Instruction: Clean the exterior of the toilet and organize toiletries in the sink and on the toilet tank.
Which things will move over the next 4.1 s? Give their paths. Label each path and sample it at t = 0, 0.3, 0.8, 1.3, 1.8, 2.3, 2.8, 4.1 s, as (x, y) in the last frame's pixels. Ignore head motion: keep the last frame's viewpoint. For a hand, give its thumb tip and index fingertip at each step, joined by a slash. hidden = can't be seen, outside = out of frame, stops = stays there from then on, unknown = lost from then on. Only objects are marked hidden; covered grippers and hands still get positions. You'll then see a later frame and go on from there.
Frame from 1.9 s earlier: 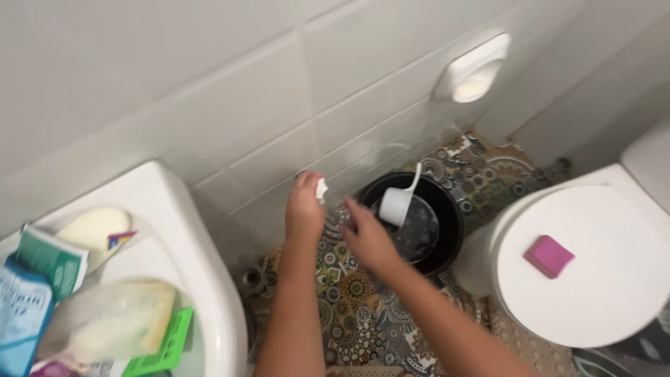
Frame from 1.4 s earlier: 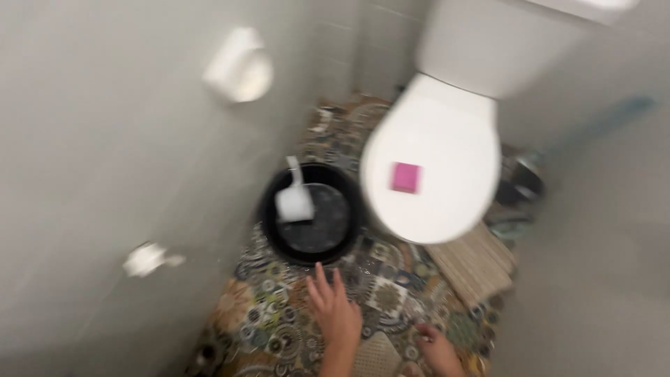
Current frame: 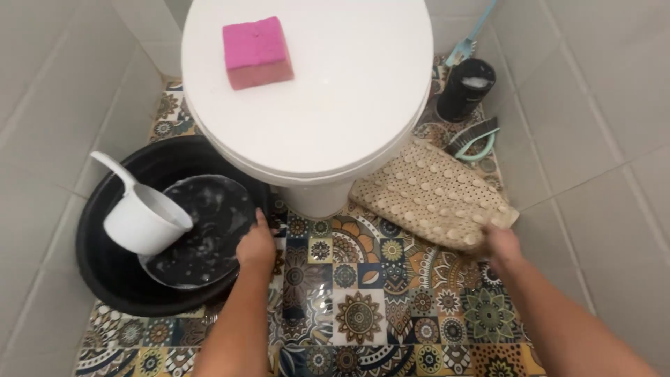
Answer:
beige perforated bath mat: (431, 197) (422, 215) (386, 265) (391, 269) (436, 273) (357, 281) (339, 295) (394, 308)
left hand: (270, 233)/(258, 210) (345, 233)/(330, 230) (319, 280)/(300, 259) (323, 265)/(316, 243) (328, 261)/(321, 243) (286, 315)/(276, 313) (262, 310)/(265, 322) (317, 297)/(320, 273)
right hand: (483, 222)/(478, 226) (410, 274)/(405, 263) (340, 327)/(325, 304) (423, 286)/(434, 283) (518, 237)/(530, 209) (439, 292)/(454, 287) (421, 296)/(446, 293) (496, 247)/(496, 236)

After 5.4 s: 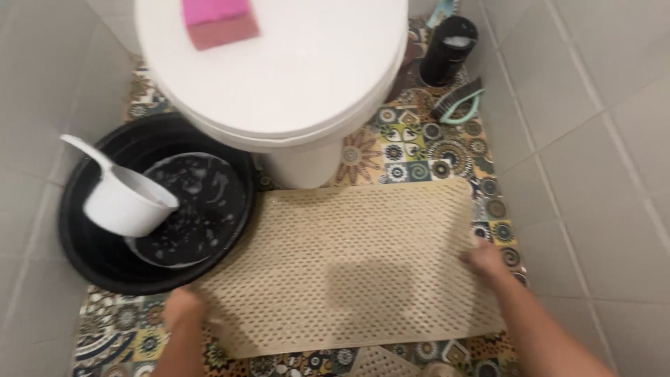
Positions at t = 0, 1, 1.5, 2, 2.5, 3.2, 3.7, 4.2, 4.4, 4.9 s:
beige perforated bath mat: (351, 267) (345, 277) (355, 279) (359, 275) (351, 278) (338, 281) (334, 275) (329, 270) (335, 267) (295, 265)
black plastic basin: (160, 203) (160, 203) (163, 171) (157, 163) stops
left hand: (195, 294)/(189, 298) (210, 288)/(176, 299) (203, 248)/(186, 259) (212, 246)/(199, 247) (232, 242)/(217, 241) (302, 244)/(268, 215) (298, 245)/(264, 216) (306, 260)/(265, 241) (317, 287)/(272, 256) (308, 257)/(289, 256)
right hand: (464, 256)/(467, 245) (466, 267)/(487, 252) (319, 274)/(320, 233) (319, 274)/(317, 233) (312, 270)/(312, 229) (427, 229)/(440, 210) (422, 213)/(426, 196) (403, 280)/(430, 254) (396, 282)/(424, 253) (386, 223)/(390, 210)

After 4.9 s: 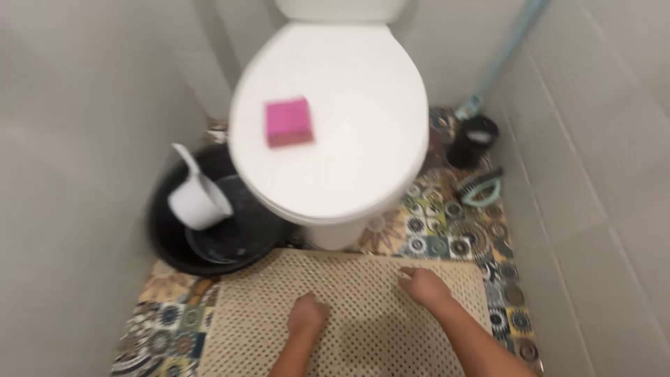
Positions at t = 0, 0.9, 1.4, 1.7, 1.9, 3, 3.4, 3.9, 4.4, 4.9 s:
left hand: (324, 310)/(308, 305) outside unknown
right hand: (401, 289)/(407, 277) (344, 309)/(340, 297) unknown

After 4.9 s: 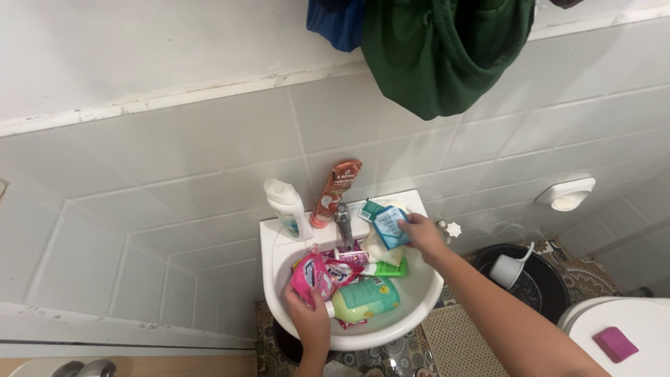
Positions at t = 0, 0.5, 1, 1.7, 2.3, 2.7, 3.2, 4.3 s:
blue sachet: (393, 227) (403, 223) (361, 287) (318, 293) (361, 301) (370, 286) (323, 285) (288, 301)
pink Surf pouch: (342, 272) (342, 272) (342, 272) (366, 274) (390, 276) (368, 269) (330, 292) (284, 294)
green pump bottle: (364, 299) (364, 299) (364, 299) (364, 299) (364, 299) (364, 299) (364, 299) (385, 269)
left hand: (314, 288)/(296, 277) (326, 290)/(300, 280) (359, 291)/(357, 288) (314, 299)/(312, 297) (346, 297)/(349, 297) (360, 287)/(360, 280) (332, 295)/(329, 291) (290, 305)/(286, 304)
right hand: (401, 218)/(400, 220) (412, 220)/(415, 219) (386, 281)/(387, 280) (349, 296)/(339, 284) (434, 285)/(415, 280) (424, 291)/(409, 291) (384, 272)/(382, 261) (388, 291)/(393, 254)

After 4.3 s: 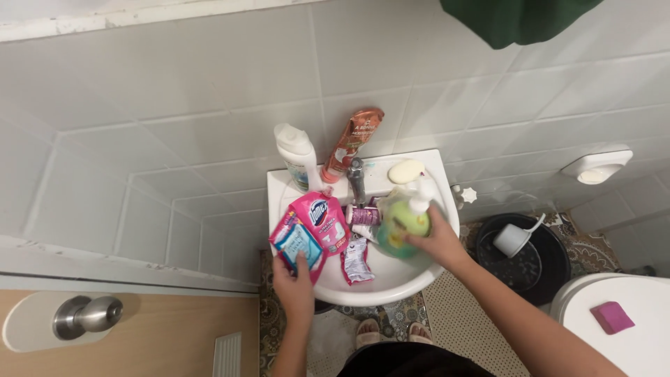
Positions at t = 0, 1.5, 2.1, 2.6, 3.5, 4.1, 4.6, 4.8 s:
pink Domex pouch: (322, 220) (323, 217) (321, 223) (430, 218) outside outside outside outside
blue sachet: (298, 248) (405, 267) stops
pink Surf pouch: (294, 241) (404, 257) stops
small red and white sachet: (356, 261) (413, 219) (412, 222) (481, 237) outside outside outside hidden
green pump bottle: (402, 224) (377, 245) (377, 245) hidden hidden hidden hidden hidden
left hand: (299, 253)/(295, 252) (323, 233)/(305, 221) (306, 220)/(306, 225) (395, 207)/(390, 213) outside outside outside outside
right hand: (401, 247)/(409, 210) (425, 207)/(426, 204) (423, 209)/(420, 207) (491, 220)/(487, 219) outside outside outside outside/(668, 358)

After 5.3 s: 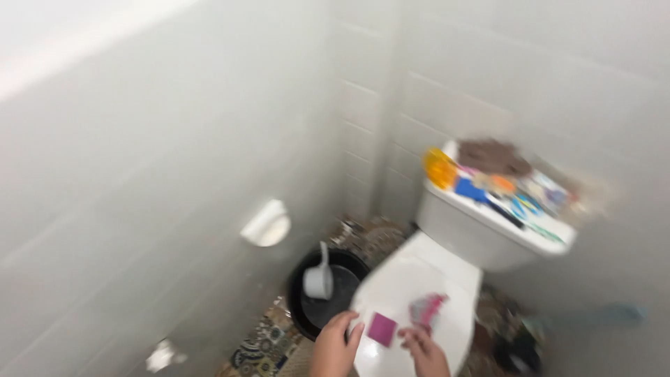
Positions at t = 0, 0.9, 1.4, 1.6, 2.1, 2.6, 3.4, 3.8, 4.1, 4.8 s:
green pump bottle: hidden outside outside outside outside outside (413, 332) (415, 324) (399, 314) hidden
left hand: (360, 320)/(354, 310) outside outside outside outside outside/(307, 353) (417, 367)/(413, 343) (413, 355)/(409, 332) (382, 324)/(378, 308) outside
right hand: (409, 330)/(405, 326) outside outside outside outside outside/(312, 363) (420, 344)/(425, 331) (417, 340)/(428, 318) (390, 318)/(396, 300) outside

